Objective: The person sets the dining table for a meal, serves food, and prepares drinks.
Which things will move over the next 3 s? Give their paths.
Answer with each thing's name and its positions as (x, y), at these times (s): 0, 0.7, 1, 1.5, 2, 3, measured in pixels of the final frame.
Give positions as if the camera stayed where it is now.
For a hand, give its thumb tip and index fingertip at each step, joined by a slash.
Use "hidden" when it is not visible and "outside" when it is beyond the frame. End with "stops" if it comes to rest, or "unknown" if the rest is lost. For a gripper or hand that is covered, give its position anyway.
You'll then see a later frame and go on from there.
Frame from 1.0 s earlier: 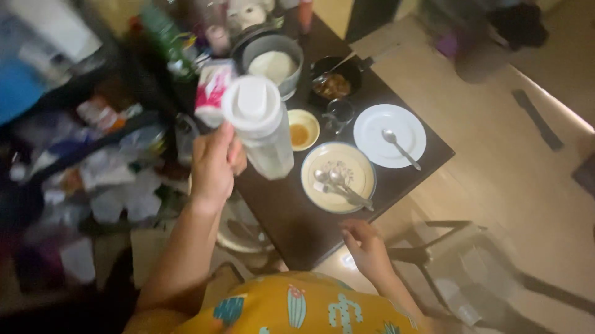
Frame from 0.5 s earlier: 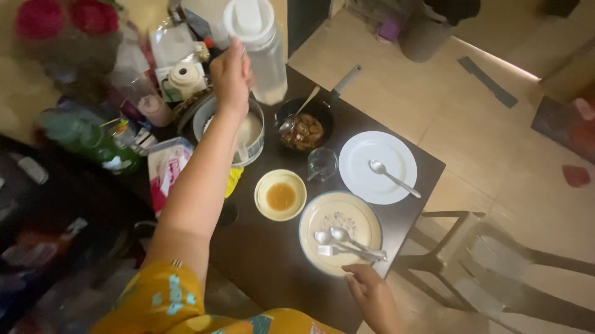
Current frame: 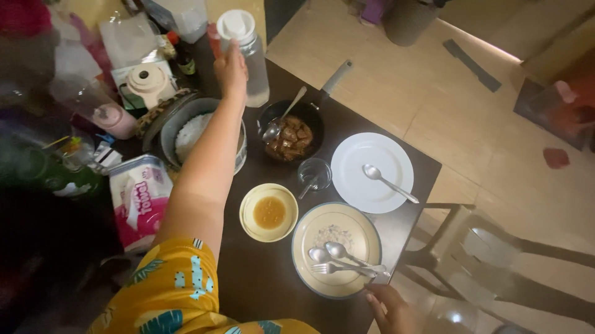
clear water pitcher with white lid: (244, 58) (249, 71) (250, 74) (248, 85) stops
left hand: (235, 40)/(232, 50) (242, 60)/(250, 81) (248, 62)/(255, 83) (240, 211)/(234, 196) (268, 315)/(259, 291) outside/(271, 313)
right hand: (371, 298)/(370, 285) (362, 291)/(364, 281) (354, 286)/(356, 272) (382, 297)/(384, 281) outside/(398, 322) outside

